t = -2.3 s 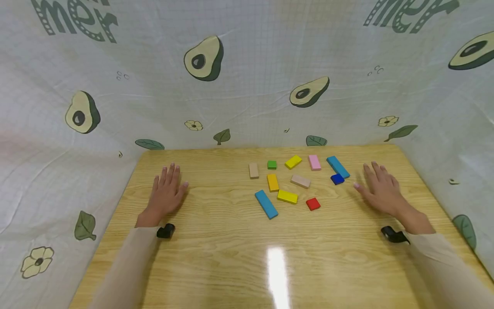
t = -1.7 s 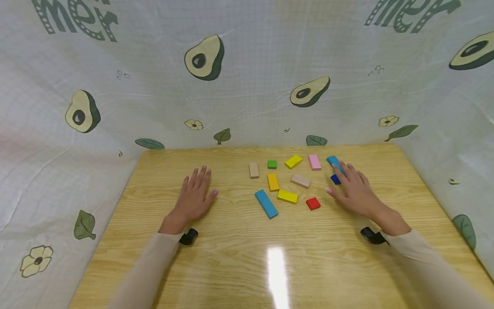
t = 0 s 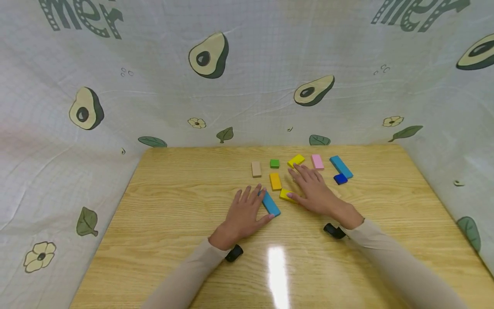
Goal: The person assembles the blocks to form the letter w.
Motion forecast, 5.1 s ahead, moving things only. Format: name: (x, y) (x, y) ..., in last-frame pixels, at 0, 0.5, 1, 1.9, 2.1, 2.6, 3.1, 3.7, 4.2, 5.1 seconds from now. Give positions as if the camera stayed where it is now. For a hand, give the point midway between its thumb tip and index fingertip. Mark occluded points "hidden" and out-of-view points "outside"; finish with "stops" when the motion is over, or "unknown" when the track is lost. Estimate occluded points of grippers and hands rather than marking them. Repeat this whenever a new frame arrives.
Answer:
long light blue block: (270, 203) (270, 203) (271, 204) (271, 204) (270, 204) (257, 202) (230, 198) (205, 196) (197, 196) (197, 198)
left hand: (271, 204) (275, 204) (277, 205) (276, 205) (275, 205) (263, 204) (235, 200) (208, 197) (199, 197) (198, 198)
right hand: (292, 183) (284, 183) (280, 182) (276, 183) stops

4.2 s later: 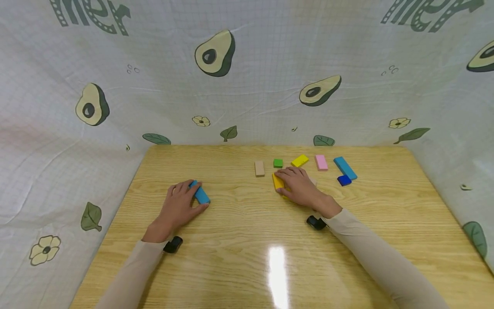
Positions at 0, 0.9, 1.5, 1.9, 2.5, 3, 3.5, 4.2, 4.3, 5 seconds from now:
orange block: (278, 181) (278, 181) (261, 181) (239, 180) (218, 174) (211, 171) (204, 171) (197, 175) stops
right hand: (278, 183) (277, 183) (259, 182) (237, 181) (215, 174) (206, 171) (200, 171) (195, 174) (195, 174) (207, 178)

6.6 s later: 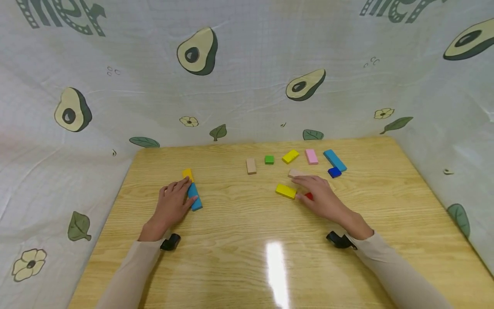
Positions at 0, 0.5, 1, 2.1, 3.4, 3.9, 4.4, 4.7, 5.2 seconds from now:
red square block: (310, 197) (311, 198) (311, 200) (270, 207) (244, 216) (235, 217) (224, 216) (218, 216) (213, 212)
right hand: (297, 190) (311, 200) (314, 202) (271, 211) (242, 221) (232, 221) (222, 220) (216, 219) (210, 216)

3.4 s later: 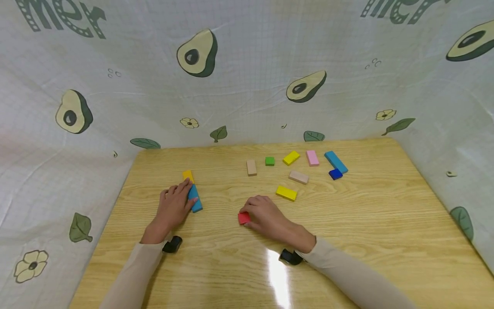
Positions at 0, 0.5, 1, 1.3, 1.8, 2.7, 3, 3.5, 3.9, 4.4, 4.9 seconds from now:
red square block: (244, 218) (235, 219) (225, 218) (218, 217) (213, 214) (208, 212) stops
right hand: (242, 222) (232, 222) (222, 221) (216, 220) (210, 217) (206, 213) (219, 209) (254, 201) (280, 197) (292, 198) (289, 203)

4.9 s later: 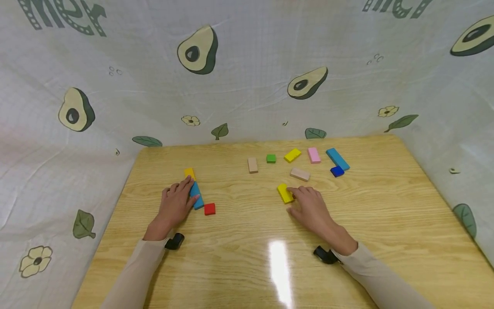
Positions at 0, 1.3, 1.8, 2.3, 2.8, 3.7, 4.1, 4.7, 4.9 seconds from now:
yellow rectangular block: (285, 193) (262, 194) (237, 195) (224, 194) stops
right hand: (290, 201) (264, 196) (237, 198) (224, 195) (220, 196) (238, 182) (252, 170) stops

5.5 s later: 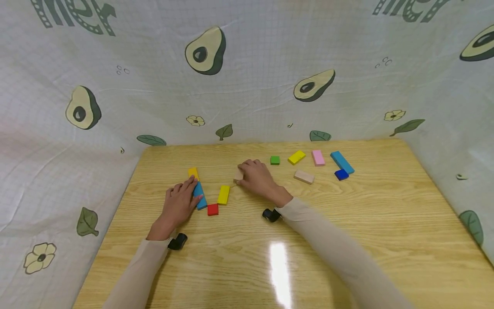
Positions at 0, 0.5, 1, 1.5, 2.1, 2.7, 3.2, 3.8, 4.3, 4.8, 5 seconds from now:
natural wood block: (239, 174) (229, 176) stops
left hand: (198, 191) (197, 191) (197, 191) (197, 191) (198, 190) (198, 190) (198, 190) (199, 189) (224, 188) (229, 190) (229, 190)
right hand: (238, 175) (227, 176) (225, 178) (225, 179) (229, 178) (260, 174) (278, 172) (283, 170) (277, 162) stops

